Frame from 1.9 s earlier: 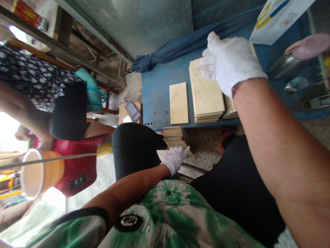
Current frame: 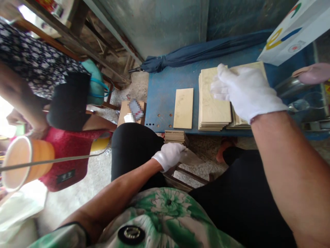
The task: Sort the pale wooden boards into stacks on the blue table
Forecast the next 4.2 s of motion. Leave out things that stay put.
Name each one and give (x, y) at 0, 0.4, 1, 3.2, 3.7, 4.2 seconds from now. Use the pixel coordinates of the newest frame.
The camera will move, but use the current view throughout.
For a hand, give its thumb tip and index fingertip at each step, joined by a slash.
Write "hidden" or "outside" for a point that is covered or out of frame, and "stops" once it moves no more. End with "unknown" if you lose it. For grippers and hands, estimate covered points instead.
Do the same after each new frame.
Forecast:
pale wooden board: (190, 158) (180, 129) (154, 105) hidden hidden hidden
left hand: (182, 154)/(182, 155) (167, 119)/(169, 123) (146, 85)/(143, 93) unknown
right hand: (219, 65)/(218, 78) (182, 105)/(185, 101) (165, 127)/(169, 91) (175, 111)/(192, 102) (173, 110)/(193, 102) (183, 125)/(195, 122)

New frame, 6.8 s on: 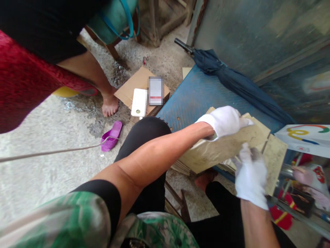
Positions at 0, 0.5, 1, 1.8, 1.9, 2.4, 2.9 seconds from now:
left hand: (254, 122)/(239, 132) (247, 113)/(232, 122) (233, 83)/(223, 89) (229, 76)/(219, 83) (229, 76)/(219, 83) (229, 78)/(219, 83) (231, 79)/(219, 81)
right hand: (242, 143)/(243, 140) (199, 140)/(237, 142) unknown

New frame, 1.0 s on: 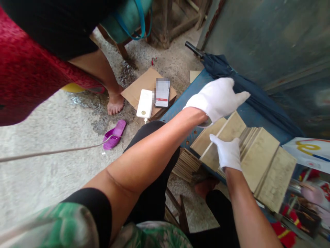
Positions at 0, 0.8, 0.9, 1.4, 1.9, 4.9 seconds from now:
left hand: (249, 94)/(236, 98) (245, 86)/(233, 91) (245, 86)/(233, 91) (244, 88)/(232, 92) (247, 89)/(231, 90) (273, 148)/(248, 150)

